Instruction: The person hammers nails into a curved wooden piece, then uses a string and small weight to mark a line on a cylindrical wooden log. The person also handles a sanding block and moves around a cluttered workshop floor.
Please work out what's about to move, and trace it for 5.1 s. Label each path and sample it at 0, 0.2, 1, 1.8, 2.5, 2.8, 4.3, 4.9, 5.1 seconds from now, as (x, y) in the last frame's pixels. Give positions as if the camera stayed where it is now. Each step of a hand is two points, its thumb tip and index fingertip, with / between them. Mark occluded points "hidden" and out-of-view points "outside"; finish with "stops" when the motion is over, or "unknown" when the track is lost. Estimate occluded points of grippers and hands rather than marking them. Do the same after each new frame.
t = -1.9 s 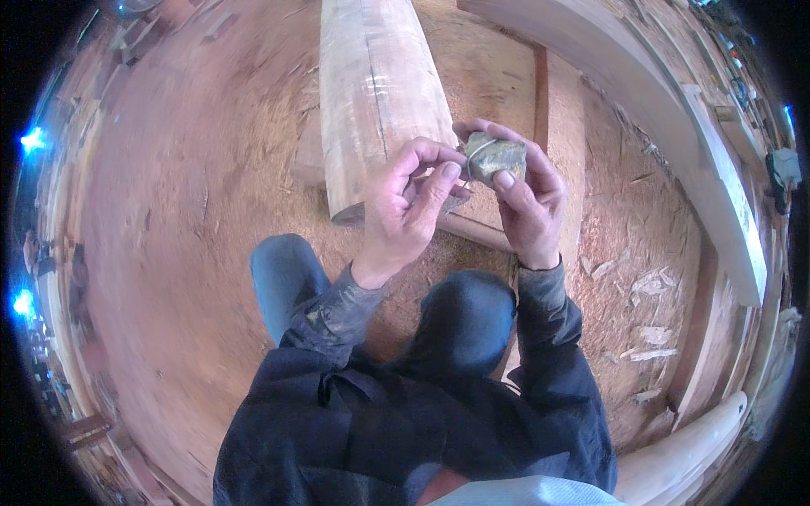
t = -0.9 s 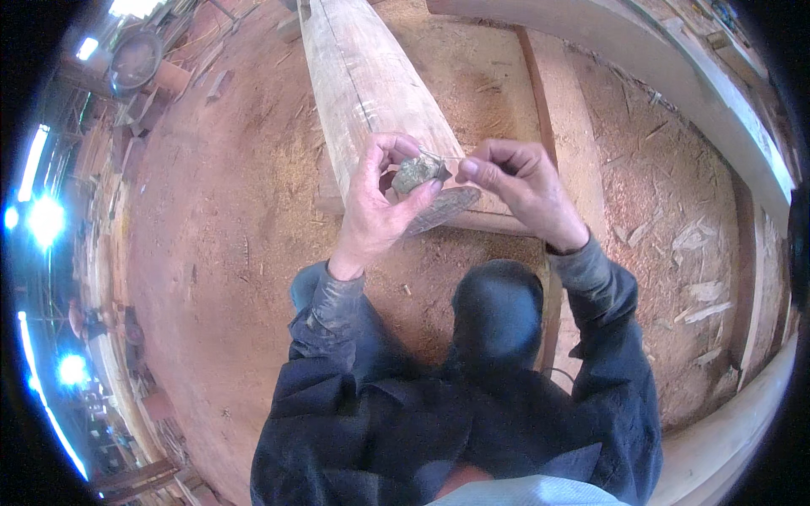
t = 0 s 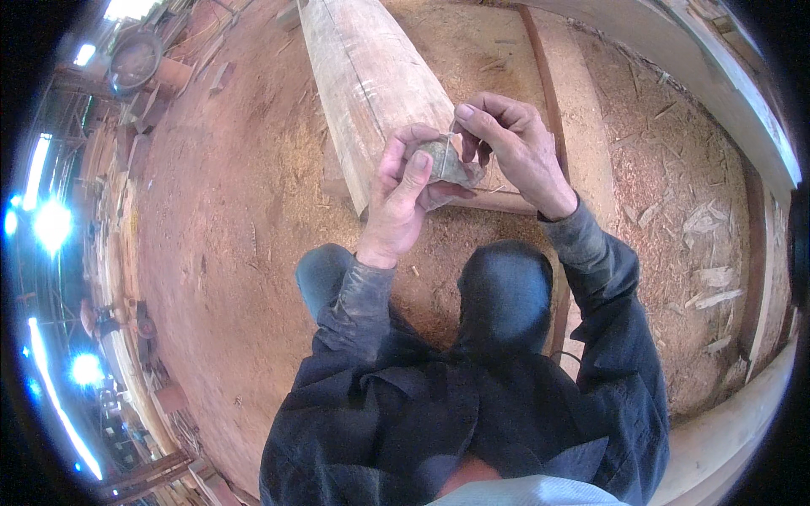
small stone weight tied to a string: (442, 161) (431, 158) (436, 159) (425, 162) (421, 162) (427, 162) (428, 176) (437, 183) (434, 179)
left hand: (426, 151)/(437, 132) (429, 157)/(420, 135) (447, 165)/(427, 145) (443, 170)/(419, 149) (439, 169)/(421, 151) (444, 167)/(427, 149) (420, 171)/(435, 160) (425, 148)/(443, 170) (413, 143)/(434, 168)
right hand: (465, 110)/(458, 134) (460, 114)/(457, 132) (467, 114)/(460, 129) (450, 149)/(451, 154) (451, 152)/(448, 160) (452, 151)/(453, 160) (454, 160)/(453, 168) (451, 164)/(448, 169) (450, 168)/(447, 172)

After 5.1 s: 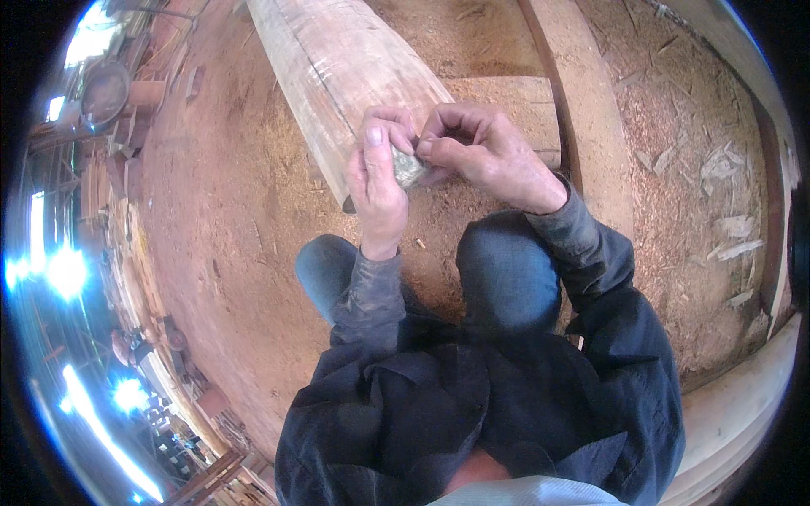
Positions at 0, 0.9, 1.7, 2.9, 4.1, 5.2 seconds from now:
small stone weight tied to a string: (406, 166) (389, 162) (402, 170) (418, 195) (416, 159) (426, 234)
left hand: (371, 130)/(404, 151) (341, 119)/(384, 142) (372, 116)/(401, 150) (393, 138)/(421, 185) (369, 116)/(408, 139) (395, 204)/(433, 203)
right hand: (423, 149)/(422, 153) (451, 124)/(461, 174) (476, 111)/(495, 155) (493, 106)/(514, 156) (487, 105)/(511, 153) (414, 226)/(427, 220)

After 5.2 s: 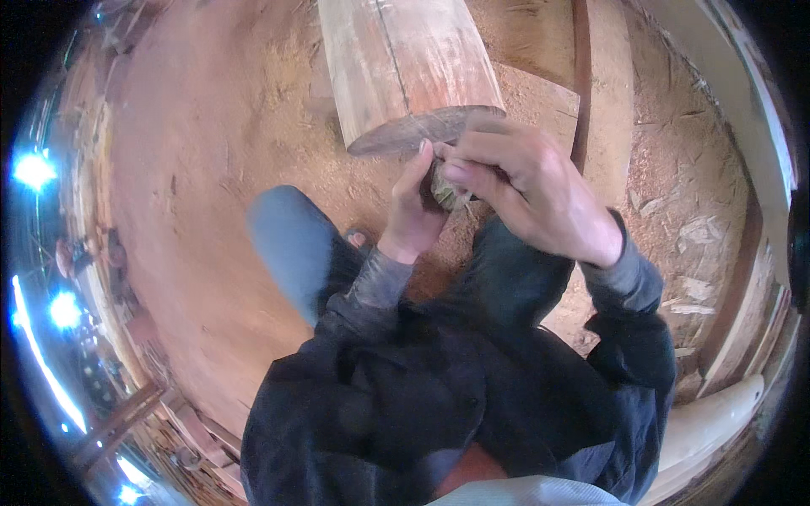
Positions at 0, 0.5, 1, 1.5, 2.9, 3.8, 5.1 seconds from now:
small stone weight tied to a string: (448, 188) (446, 164) (447, 156) (445, 171) (442, 161) (441, 167) (440, 169)
left hand: (416, 149)/(453, 162) (468, 163)/(466, 141) (475, 165)/(483, 161) (461, 166)/(467, 163) (461, 157)/(448, 139) (464, 162)/(450, 142) (465, 162)/(452, 144)
right hand: (455, 175)/(465, 174) (454, 161)/(456, 157) (499, 157)/(503, 147) (444, 112)/(448, 106) (437, 93)/(432, 100) (448, 100)/(438, 102) (451, 109)/(444, 112)

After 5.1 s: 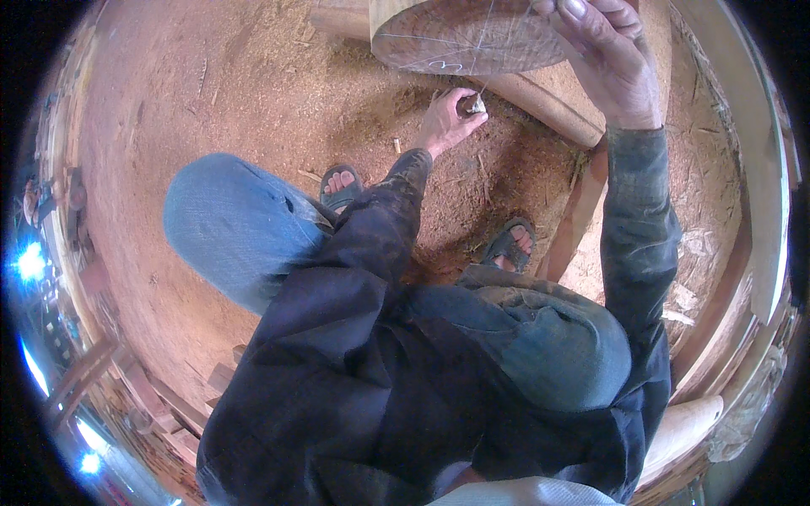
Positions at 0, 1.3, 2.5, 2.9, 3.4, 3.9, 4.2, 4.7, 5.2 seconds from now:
small stone weight tied to a string: (475, 106) (482, 110) (484, 118) (480, 121) (478, 118) (475, 121) stops
left hand: (486, 116)/(473, 94) (490, 119)/(463, 84) (486, 120)/(454, 81) stops
right hand: (572, 5)/(553, 10) (556, 4)/(537, 11) (554, 3)/(538, 6) (551, 6)/(537, 10) (554, 6)/(541, 8) (554, 9)/(542, 12) (555, 10)/(540, 11) (553, 10)/(537, 8) (550, 7)/(536, 7)

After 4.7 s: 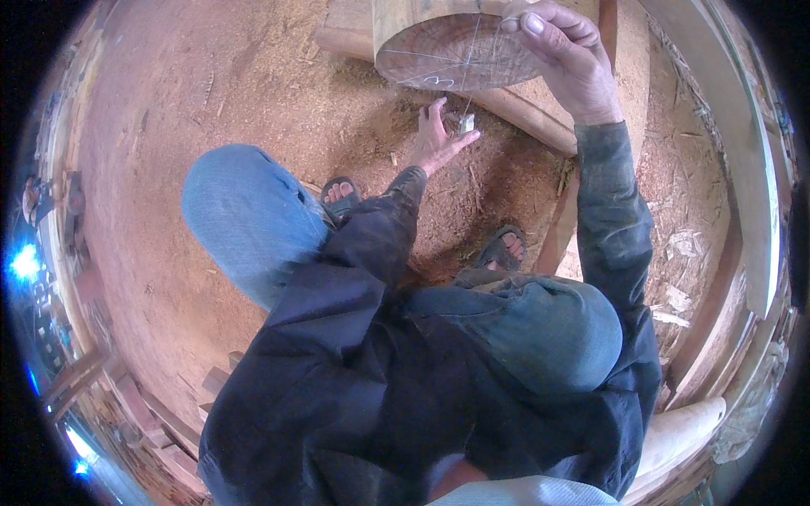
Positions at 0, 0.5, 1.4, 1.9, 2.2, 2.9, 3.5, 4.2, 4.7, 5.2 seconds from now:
small stone weight tied to a string: (466, 123) (464, 125) (465, 119) (487, 115) (483, 136) hidden hidden hidden hidden hidden
left hand: (477, 135)/(442, 97) (476, 135)/(441, 99) (477, 136)/(443, 100) (487, 149)/(478, 135) (468, 199)/(467, 181) outside unknown
right hand: (528, 24)/(516, 24) (526, 23)/(515, 23) (527, 29)/(509, 27) (570, 82)/(567, 84) outside unknown

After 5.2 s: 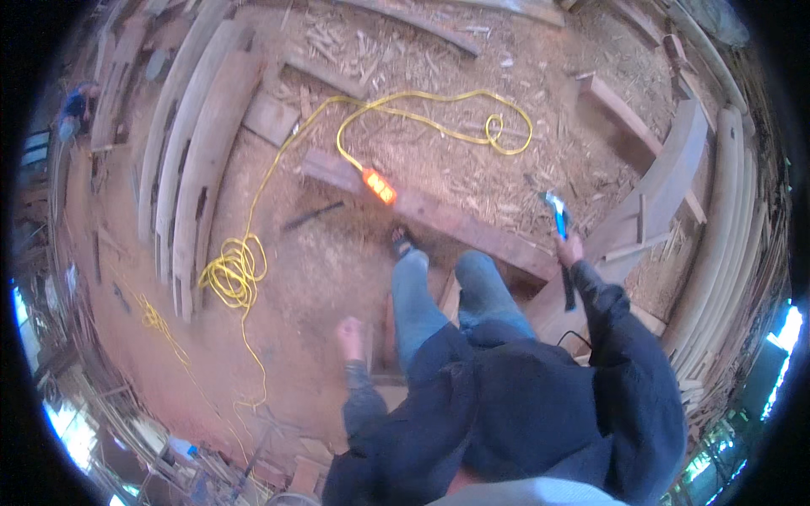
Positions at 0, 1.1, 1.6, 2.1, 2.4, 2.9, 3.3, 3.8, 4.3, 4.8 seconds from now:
claw hammer with blue handle: (562, 233) outside outside outside hidden hidden hidden hidden hidden hidden
left hand: (352, 317)/(357, 322) outside outside outside unknown
right hand: (555, 224)/(560, 232) outside outside outside unknown

